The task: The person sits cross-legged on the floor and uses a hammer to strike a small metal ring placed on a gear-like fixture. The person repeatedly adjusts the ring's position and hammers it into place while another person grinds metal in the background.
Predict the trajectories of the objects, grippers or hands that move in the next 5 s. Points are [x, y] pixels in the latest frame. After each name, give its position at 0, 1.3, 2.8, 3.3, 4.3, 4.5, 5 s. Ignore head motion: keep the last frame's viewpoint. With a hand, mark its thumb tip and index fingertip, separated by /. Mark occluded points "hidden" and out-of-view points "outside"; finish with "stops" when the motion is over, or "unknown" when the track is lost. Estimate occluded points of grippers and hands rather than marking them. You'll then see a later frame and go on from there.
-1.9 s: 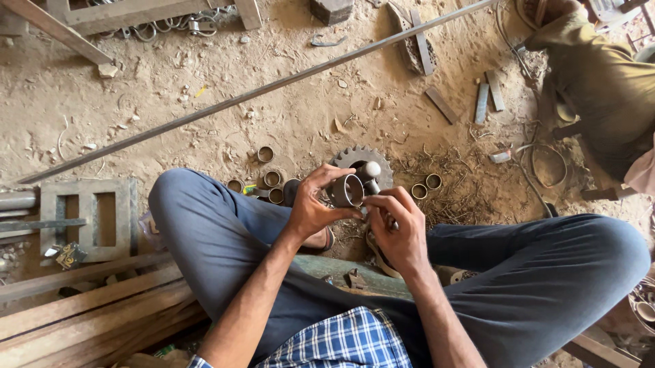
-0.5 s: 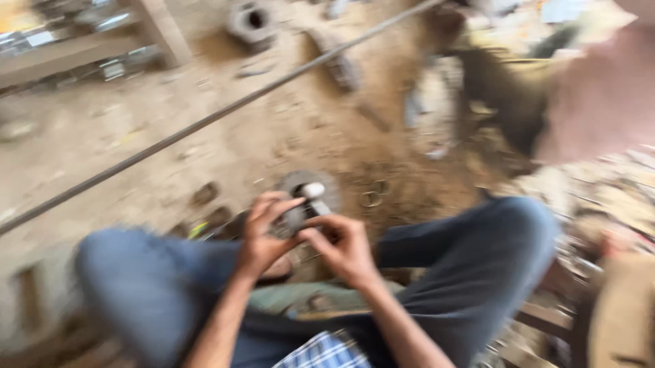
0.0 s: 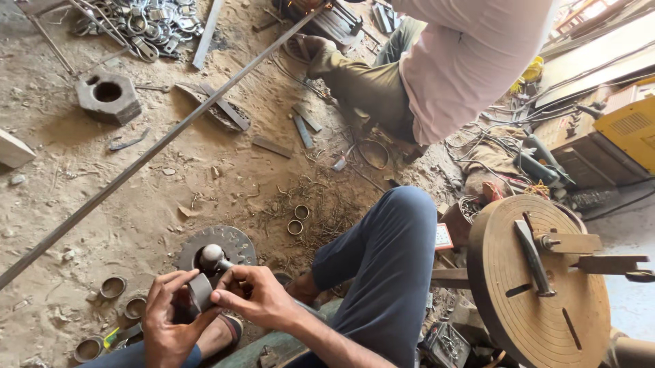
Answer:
wide metal ring: [198, 293] [155, 289] [163, 288] stops
ball-peen hammer: [221, 264] [228, 250] stops
left hand: [220, 305]/[194, 272] [171, 280]/[159, 277] [176, 279]/[168, 275] stops
right hand: [215, 296]/[223, 296] [238, 305]/[231, 240] [242, 304]/[236, 240] stops

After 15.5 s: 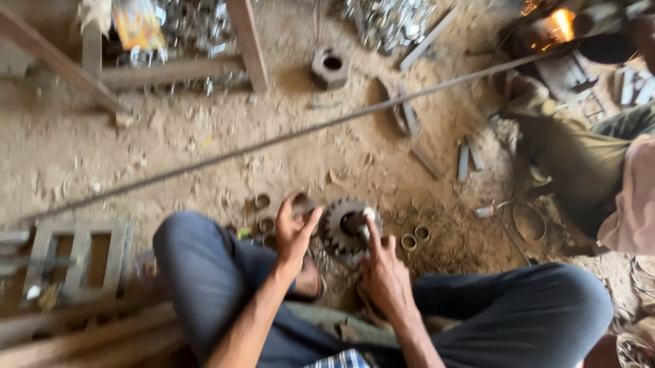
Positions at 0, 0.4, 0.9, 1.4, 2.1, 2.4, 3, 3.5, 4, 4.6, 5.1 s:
wide metal ring: [302, 206] [333, 216] [342, 214] [344, 212] [350, 214] [349, 212] [343, 212] [347, 209] [332, 210] [319, 204] [287, 205]
ball-peen hammer: [365, 227] [366, 236] [354, 239] [354, 235] [365, 237] [368, 237] [354, 231] [372, 229] [357, 235] [362, 235] [370, 238]
left hand: [318, 211]/[304, 191] [341, 229]/[326, 198] [344, 233]/[331, 205] [349, 239]/[333, 207] [350, 239]/[332, 209] [351, 240]/[331, 208] [346, 238]/[331, 207] [349, 238]/[326, 202] [340, 226]/[322, 205] [327, 217]/[310, 198] [261, 200]/[265, 207]
right hand: [365, 260]/[377, 217] [368, 251]/[376, 216] [358, 251]/[356, 231] [360, 250]/[360, 229] [365, 248]/[366, 223] [364, 248]/[365, 228] [361, 250]/[359, 225] [368, 245]/[372, 222] [362, 249]/[353, 229] [368, 254]/[360, 226] [374, 259]/[371, 231]

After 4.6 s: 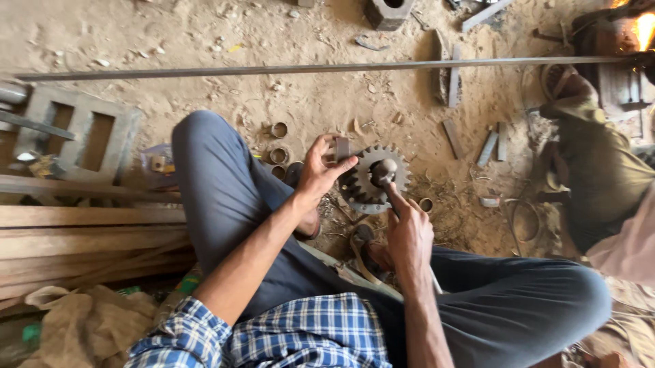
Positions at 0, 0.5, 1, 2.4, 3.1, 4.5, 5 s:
wide metal ring: [340, 150] [302, 146] [268, 142] stops
ball-peen hammer: [390, 190] [397, 196] [396, 187] [412, 208] [422, 199] [419, 199] [393, 208]
thin metal pin: hidden hidden hidden hidden hidden [437, 213] [351, 174]
left hand: [357, 162]/[343, 137] [291, 124]/[291, 134] [350, 139]/[341, 118] [398, 174]/[409, 157] [403, 163]/[415, 148] [407, 230]/[409, 191] [338, 186]/[340, 179]
right hand: [389, 211]/[391, 181] [394, 217]/[400, 189] [396, 208]/[408, 176] [408, 266]/[407, 262] [409, 250]/[411, 252] [441, 223]/[443, 201] [405, 234]/[414, 212]

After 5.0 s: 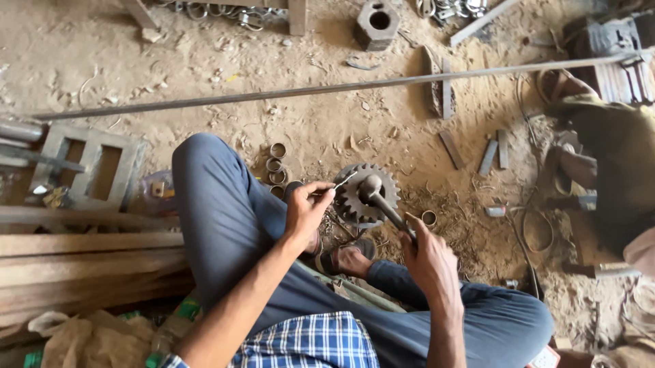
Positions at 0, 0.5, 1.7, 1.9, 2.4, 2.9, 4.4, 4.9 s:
ball-peen hammer: [387, 210] [389, 200] [388, 190] [376, 189] [370, 185] [392, 183] [378, 192] [371, 192]
right hand: [401, 234]/[409, 212] [396, 236]/[401, 207] [393, 227]/[397, 198] [385, 228]/[385, 196] [381, 220]/[378, 190] [394, 217]/[400, 191] [387, 225]/[388, 199] [381, 226]/[380, 199]

